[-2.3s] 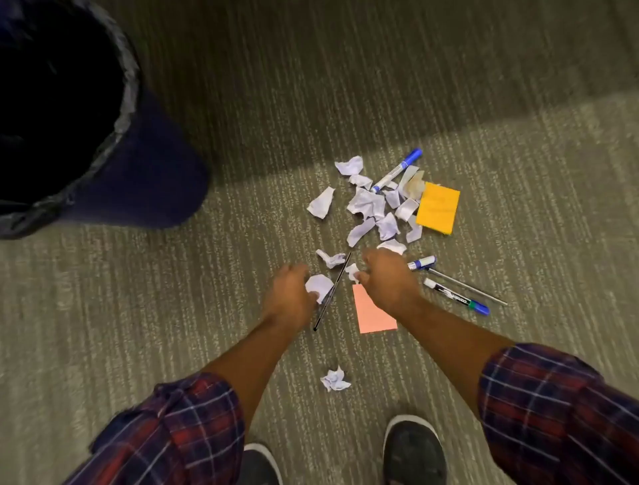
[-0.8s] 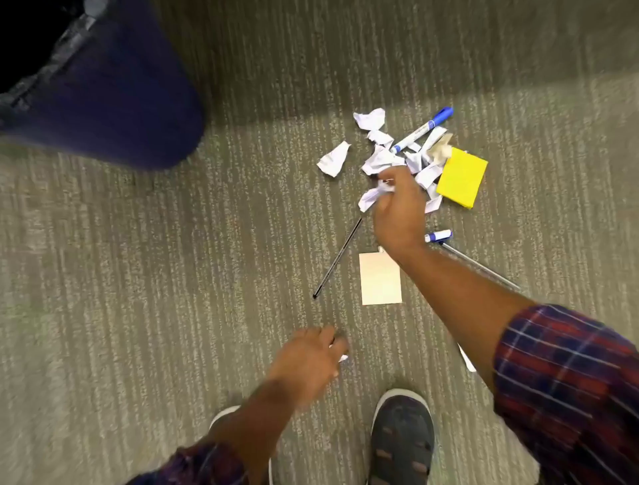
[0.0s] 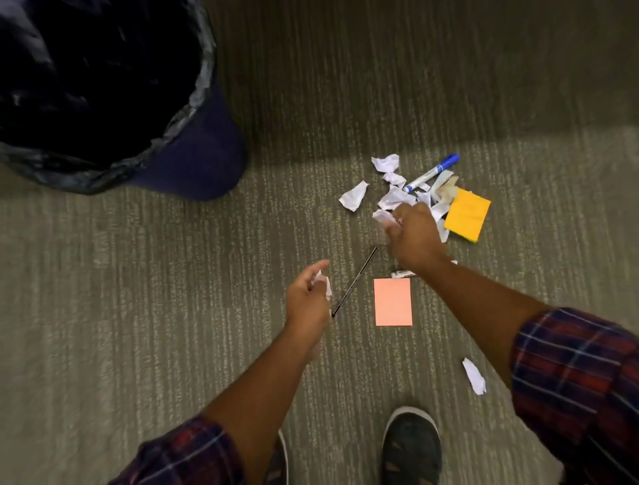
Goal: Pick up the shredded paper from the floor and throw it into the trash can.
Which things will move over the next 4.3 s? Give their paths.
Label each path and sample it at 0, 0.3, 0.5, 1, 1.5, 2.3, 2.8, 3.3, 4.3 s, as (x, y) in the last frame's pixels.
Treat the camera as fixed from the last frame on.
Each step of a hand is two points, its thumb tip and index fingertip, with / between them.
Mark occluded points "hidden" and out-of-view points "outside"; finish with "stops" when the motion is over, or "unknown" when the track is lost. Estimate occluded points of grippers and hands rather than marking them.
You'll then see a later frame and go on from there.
crumpled white paper scraps: (323, 284) (307, 251) (228, 167) (47, 42) (85, 92) hidden hidden hidden hidden
crumpled white paper scraps: (385, 217) (376, 200) (320, 92) (115, 9) hidden hidden hidden hidden hidden
crumpled white paper scraps: (353, 196) (353, 196) (353, 196) (353, 196) (353, 196) (353, 196) (353, 196) (353, 196) (366, 159)
crumpled white paper scraps: (474, 376) (474, 376) (474, 376) hidden hidden hidden (474, 366) (461, 305) (380, 197)
left hand: (320, 277)/(332, 266) (298, 251)/(307, 215) (232, 177)/(219, 131) (58, 47)/(30, 12) (67, 67)/(58, 49) (364, 223)/(364, 191) (388, 266)/(386, 245) (377, 233)/(375, 215) (365, 164)/(371, 157)
right hand: (384, 220)/(393, 228) (373, 182)/(374, 210) (312, 46)/(325, 110) outside/(106, 20) (102, 7)/(132, 24) (487, 321)/(494, 312) (471, 370)/(480, 361) (461, 308)/(469, 317) (394, 209)/(398, 200)

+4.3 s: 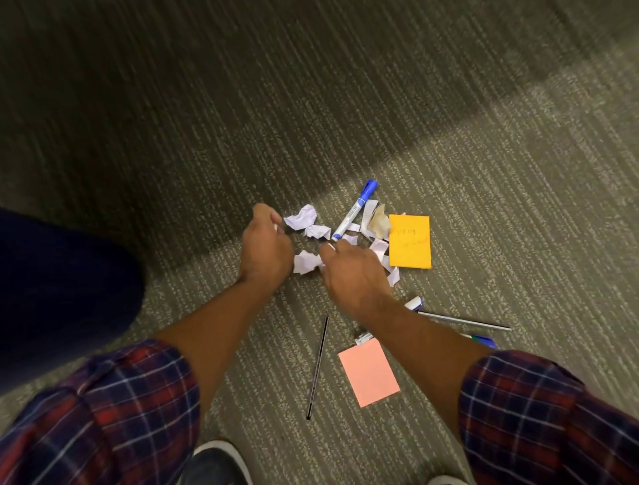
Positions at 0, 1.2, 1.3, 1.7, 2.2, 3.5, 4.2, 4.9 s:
crumpled white paper scraps: (276, 228) (244, 255) (213, 259) outside outside hidden hidden hidden
crumpled white paper scraps: (309, 262) (343, 265) (318, 263) hidden outside hidden hidden hidden
small crumpled white paper scraps: (318, 232) (318, 232) (318, 232) (318, 232) (318, 232) (318, 232) (335, 245) (350, 256)
crumpled white and beige paper scraps: (371, 301) (371, 301) (371, 301) (371, 301) hidden (366, 302) (381, 240) (384, 229)
left hand: (276, 235)/(280, 225) (252, 256)/(256, 261) (215, 257)/(219, 273) outside outside (305, 287)/(300, 259) (324, 251)/(323, 247) (351, 259)/(347, 263)
right hand: (329, 270)/(330, 257) (360, 251)/(359, 262) (335, 243)/(332, 254) outside outside (381, 312)/(365, 282) (385, 231)/(384, 228) (401, 225)/(386, 214)

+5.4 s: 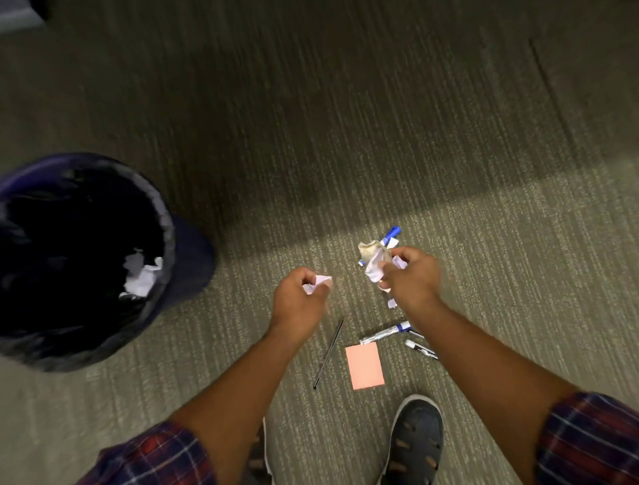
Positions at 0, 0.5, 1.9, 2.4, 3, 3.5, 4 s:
yellow sticky note pad: (413, 278) (413, 278) (413, 278) (415, 276) (451, 267) (449, 280) (449, 280)
small crumpled white paper scraps: (318, 284) (130, 258) hidden hidden hidden hidden hidden
crumpled white and beige paper scraps: (376, 260) (1, 208) hidden hidden hidden hidden hidden
white paper strips: (394, 298) (394, 298) (394, 298) (394, 298) (394, 298) (394, 298) (388, 283)
left hand: (327, 281)/(318, 291) (122, 252)/(123, 268) (277, 264)/(277, 261) (373, 292)/(369, 284) (394, 280)/(389, 268) (389, 289)/(396, 258) (376, 278)/(387, 265)
right hand: (385, 266)/(384, 259) (174, 227)/(164, 223) (352, 291)/(355, 277) (413, 305)/(418, 289) (475, 291)/(476, 288) (412, 296)/(422, 271) (400, 292)/(395, 277)

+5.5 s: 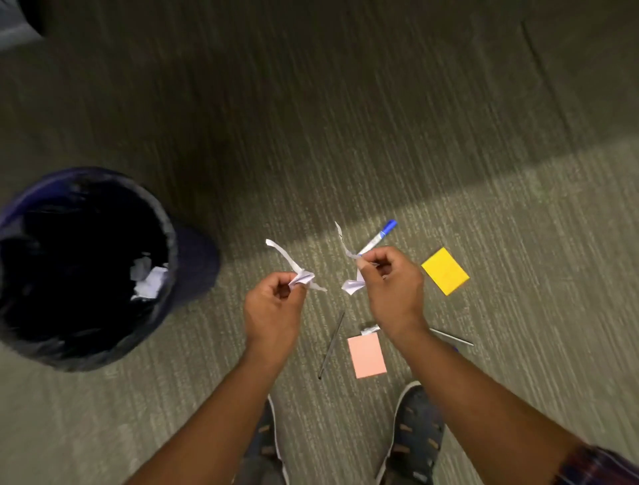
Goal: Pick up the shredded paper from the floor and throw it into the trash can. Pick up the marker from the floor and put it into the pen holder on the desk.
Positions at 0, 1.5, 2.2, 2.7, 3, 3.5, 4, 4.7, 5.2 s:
white marker with blue and white cap: (371, 329) (371, 329) (371, 329) (398, 316) (396, 293) (366, 233) (365, 250) (356, 293) hidden
marker with black label and green band: (428, 340) (428, 340) (428, 340) (428, 340) (432, 341) (431, 341) (429, 336) (437, 249) hidden
left hand: (298, 279)/(297, 283) (117, 272)/(109, 256) (349, 313)/(345, 301) (398, 328)/(392, 315) (391, 297)/(388, 300) (380, 248)/(371, 244) (373, 260)/(368, 262) (378, 264)/(394, 263) unknown
right hand: (358, 260)/(358, 260) (201, 288)/(199, 278) (416, 329)/(420, 328) (437, 333)/(429, 347) (435, 331)/(427, 344) (433, 333)/(429, 343) (429, 326)/(427, 338) (431, 248)/(437, 257) unknown

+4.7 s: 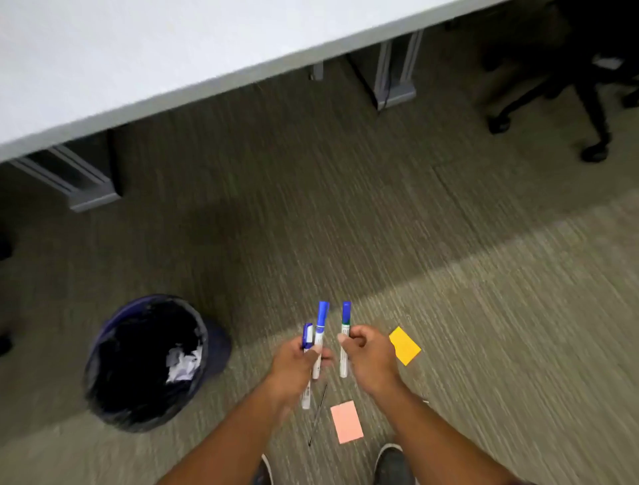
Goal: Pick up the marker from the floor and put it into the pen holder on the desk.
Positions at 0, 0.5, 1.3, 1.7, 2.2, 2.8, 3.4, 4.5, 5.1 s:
white marker with blue cap: (319, 339) (288, 268) outside outside outside outside outside outside outside
white marker with blue and white cap: (307, 365) (269, 307) outside outside outside outside hidden hidden outside
marker with black label and green band: (344, 339) (307, 258) outside outside outside outside outside outside outside
left hand: (317, 349)/(325, 348) (289, 281)/(290, 271) outside outside outside outside outside outside outside
right hand: (341, 339)/(342, 343) (298, 261)/(300, 261) outside outside outside outside outside outside outside

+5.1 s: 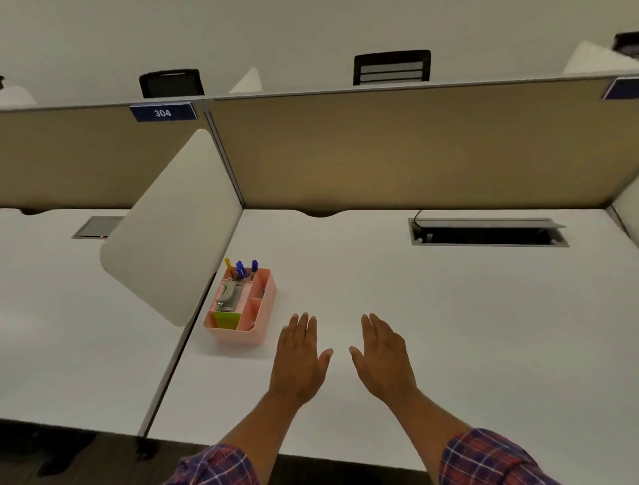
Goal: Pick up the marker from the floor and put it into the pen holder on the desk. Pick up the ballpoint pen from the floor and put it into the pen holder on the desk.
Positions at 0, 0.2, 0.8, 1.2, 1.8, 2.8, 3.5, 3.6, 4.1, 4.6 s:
left hand: (332, 348)/(313, 316) (359, 410)/(339, 364) outside outside outside outside outside outside outside outside
right hand: (357, 355)/(372, 327) (387, 417)/(409, 380) outside outside outside outside outside outside outside outside

